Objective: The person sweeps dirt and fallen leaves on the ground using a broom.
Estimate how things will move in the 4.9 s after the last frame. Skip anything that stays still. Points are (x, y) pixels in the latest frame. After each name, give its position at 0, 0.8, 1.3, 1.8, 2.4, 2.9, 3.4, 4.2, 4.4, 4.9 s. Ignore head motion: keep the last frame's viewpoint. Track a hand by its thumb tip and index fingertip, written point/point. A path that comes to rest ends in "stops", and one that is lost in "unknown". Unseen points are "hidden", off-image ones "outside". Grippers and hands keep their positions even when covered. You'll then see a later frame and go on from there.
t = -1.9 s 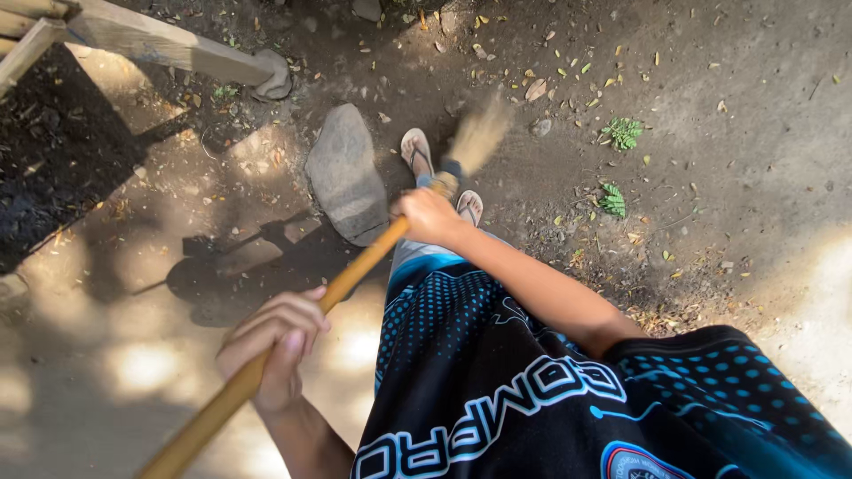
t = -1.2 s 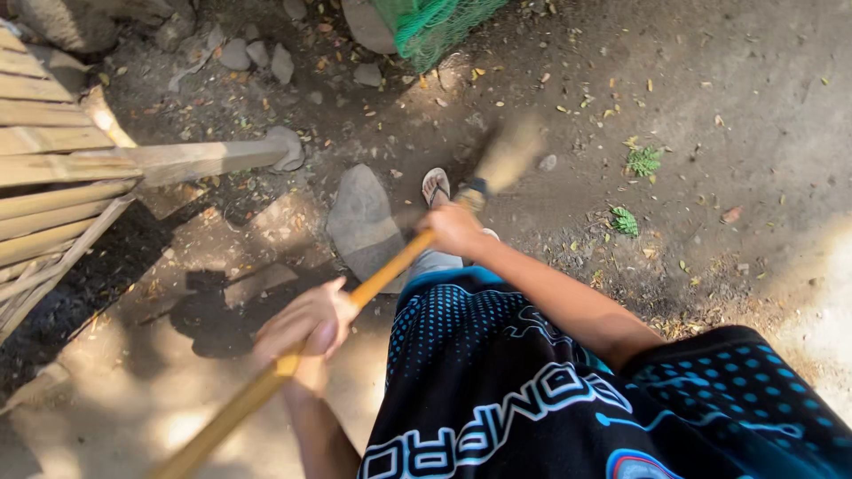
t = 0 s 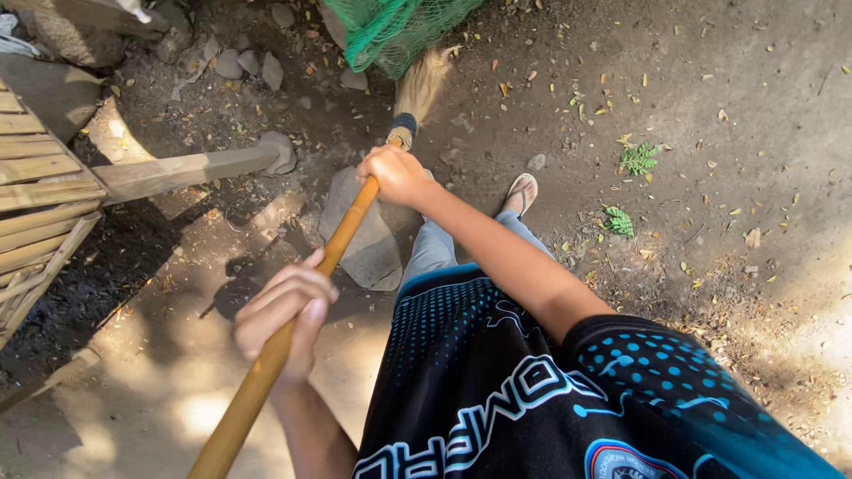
straw broom with long wooden handle: (346, 232) (453, 244) (443, 295) (498, 236) (409, 159) (438, 127) (381, 146) (559, 163) (561, 181) (558, 147)
left hand: (325, 294)/(326, 311) (422, 244)/(432, 250) (461, 380)/(452, 376) (470, 227)/(470, 246) (386, 160)/(383, 185) (405, 100)/(386, 130) (344, 138)/(349, 171) (568, 121)/(559, 150) (622, 191)/(605, 216) (576, 128)/(563, 152)
right hand: (370, 186)/(368, 183) (512, 232)/(517, 228) (451, 259)/(445, 253) (551, 227)/(556, 224) (428, 140)/(426, 134) (478, 129)/(473, 125) (406, 139)/(406, 135) (589, 178)/(588, 173) (557, 177)/(554, 169) (573, 144)/(566, 140)

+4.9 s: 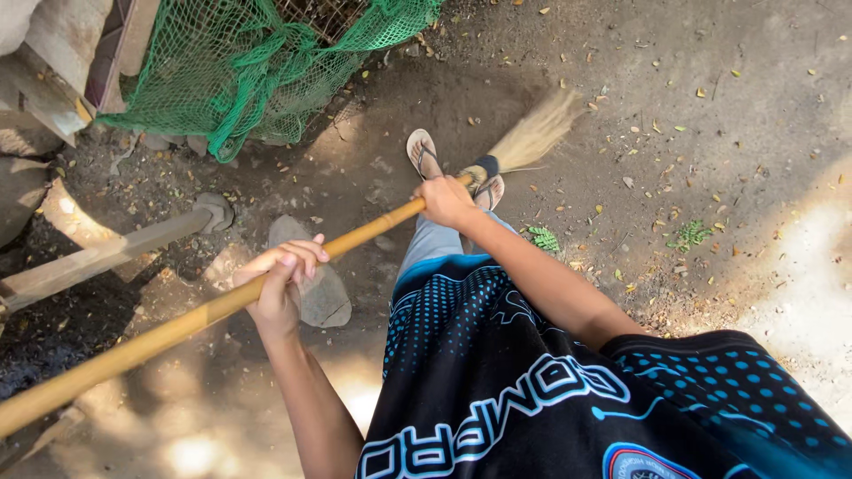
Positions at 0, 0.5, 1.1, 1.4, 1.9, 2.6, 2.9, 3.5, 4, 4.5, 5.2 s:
straw broom with long wooden handle: (366, 233) (339, 162) (365, 120) (330, 135) (459, 212) (542, 226) (439, 115) (426, 10) (545, 93) (550, 127) outside
left hand: (292, 260)/(298, 274) (303, 185)/(302, 196) (311, 109)/(303, 130) (287, 165)/(286, 184) (420, 197)/(415, 223) (524, 205)/(519, 223) (442, 85)/(429, 124) outside/(410, 1) (546, 14)/(554, 18) (555, 75)/(559, 93) outside
right hand: (422, 207)/(418, 203) (363, 129)/(373, 127) (402, 111)/(410, 113) (343, 112)/(368, 119) (500, 217)/(495, 208) (585, 238)/(590, 232) (454, 117)/(450, 107) (429, 19)/(442, 28) (572, 128)/(565, 119) (571, 152)/(572, 148) outside

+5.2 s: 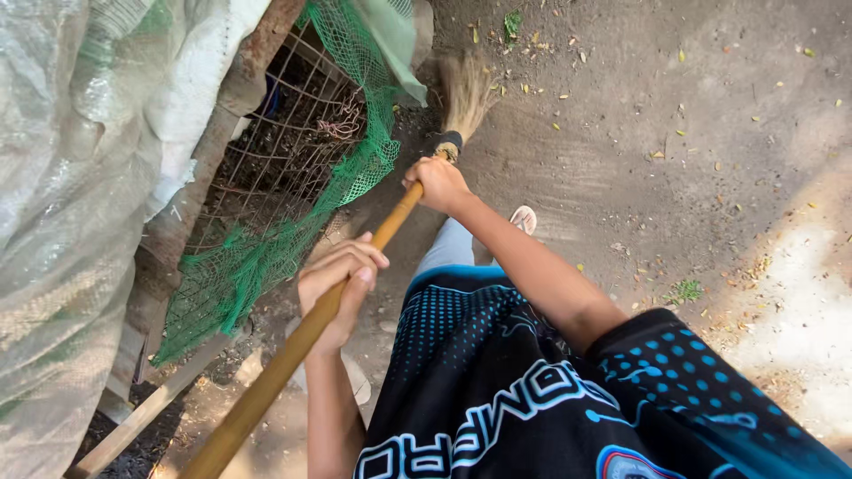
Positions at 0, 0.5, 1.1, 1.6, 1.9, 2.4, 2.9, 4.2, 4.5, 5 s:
straw broom with long wooden handle: (394, 222) (396, 202) (374, 246) (377, 267) (454, 248) (474, 261) (558, 235) (499, 128) (460, 59) (580, 17)
left hand: (373, 264)/(369, 282) (352, 234)/(349, 256) (355, 322)/(353, 337) (307, 318)/(322, 338) (441, 282)/(440, 292) (519, 355)/(499, 358) (556, 246)/(558, 258) (464, 103)/(474, 117) (496, 38)/(496, 74) outside
right hand: (405, 188)/(409, 186) (421, 172)/(424, 169) (389, 204)/(398, 204) (419, 218)/(412, 214) (465, 225)/(465, 220) (463, 219)/(462, 216) (592, 220)/(588, 215) (527, 137)/(523, 132) (445, 63)/(446, 60) (578, 63)/(571, 55)

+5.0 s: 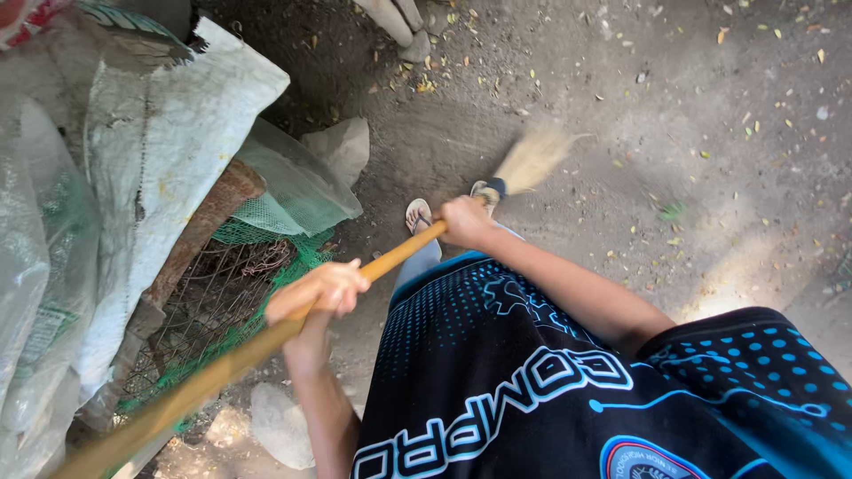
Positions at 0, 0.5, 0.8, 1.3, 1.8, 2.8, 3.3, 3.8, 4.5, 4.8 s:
straw broom with long wooden handle: (399, 253) (373, 225) (388, 204) (389, 214) (390, 214) (457, 249) (510, 308) (474, 353) (502, 269) (430, 163)
left hand: (338, 296)/(338, 310) (339, 274)/(336, 290) (382, 254)/(378, 266) (398, 264)/(394, 280) (384, 265)/(384, 269) (444, 270)/(431, 284) (509, 336)/(497, 345) (500, 447)/(482, 447) (483, 282)/(482, 295) (461, 209)/(454, 215)
right hand: (442, 235)/(438, 227) (399, 191)/(398, 189) (387, 169)/(395, 166) (384, 176)/(398, 174) (397, 174)/(406, 173) (485, 236)/(478, 224) (524, 297)/(520, 286) (481, 311)/(475, 304) (528, 269)/(529, 262) (422, 134)/(425, 128)

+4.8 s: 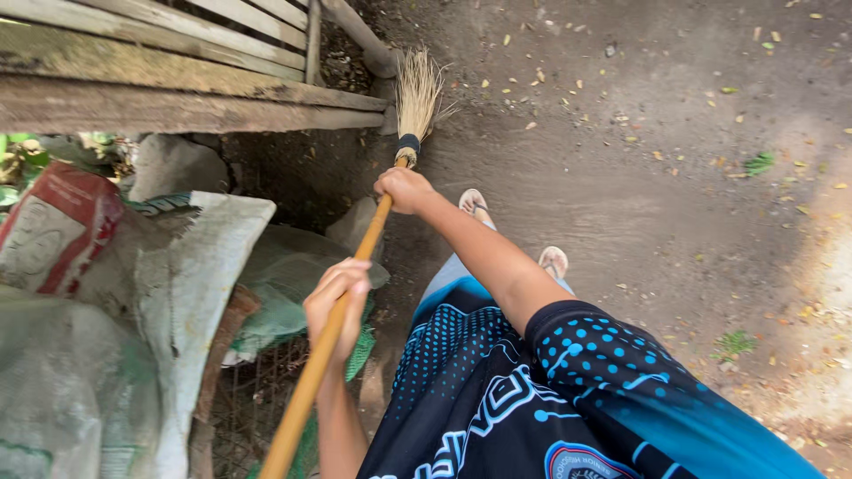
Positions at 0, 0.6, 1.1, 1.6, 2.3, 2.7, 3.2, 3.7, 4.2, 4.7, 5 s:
straw broom with long wooden handle: (371, 236) (349, 195) (360, 235) (338, 263) (375, 258) (529, 248) (516, 234) (488, 227) (375, 212) (447, 148) (396, 100)
left hand: (363, 282)/(362, 288) (324, 220)/(324, 237) (310, 284)/(317, 295) (294, 308)/(293, 320) (329, 306)/(329, 321) (492, 244)/(491, 260) (546, 278)/(529, 293) (447, 257)/(457, 263) (330, 228)/(326, 251) (405, 130)/(396, 155) (375, 98)/(367, 122)
right hand: (383, 204)/(384, 198) (365, 176)/(369, 168) (383, 202)/(392, 201) (366, 227)/(368, 223) (404, 235)/(402, 230) (584, 246)/(578, 243) (506, 201)/(512, 198) (523, 202)/(517, 198) (405, 191)/(405, 187) (480, 149)/(476, 142) (423, 95)/(425, 92)

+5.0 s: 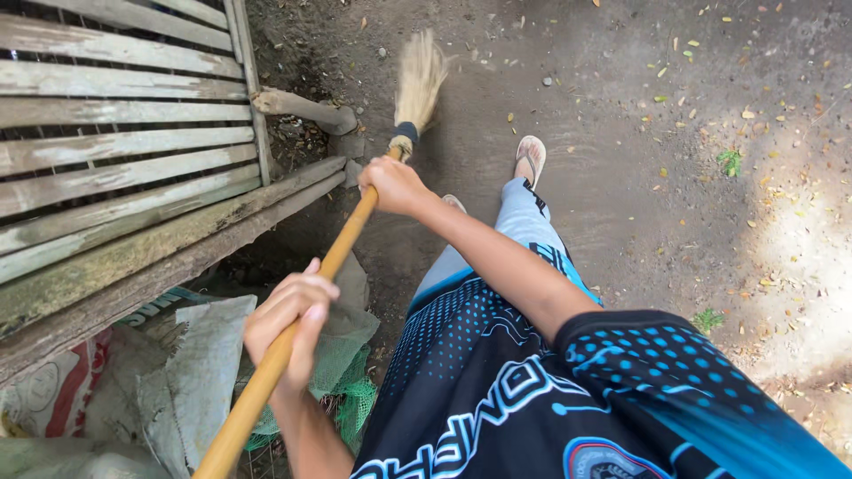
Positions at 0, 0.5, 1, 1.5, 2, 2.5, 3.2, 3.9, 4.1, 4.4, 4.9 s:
straw broom with long wooden handle: (346, 239) (489, 174) (459, 154) (346, 48) (410, 6) outside outside (551, 13) outside outside (669, 139)
left hand: (324, 311)/(322, 322) (451, 169)/(462, 177) (432, 136)/(427, 164) outside/(309, 15) outside outside outside outside outside outside (717, 79)/(696, 102)
right hand: (373, 197)/(373, 193) (531, 176)/(525, 169) (488, 152)/(487, 148) (371, 62)/(373, 58) (461, 48)/(458, 43) outside (491, 26)/(486, 22) (582, 64)/(578, 64) (633, 68)/(630, 64) outside (663, 178)/(659, 171)

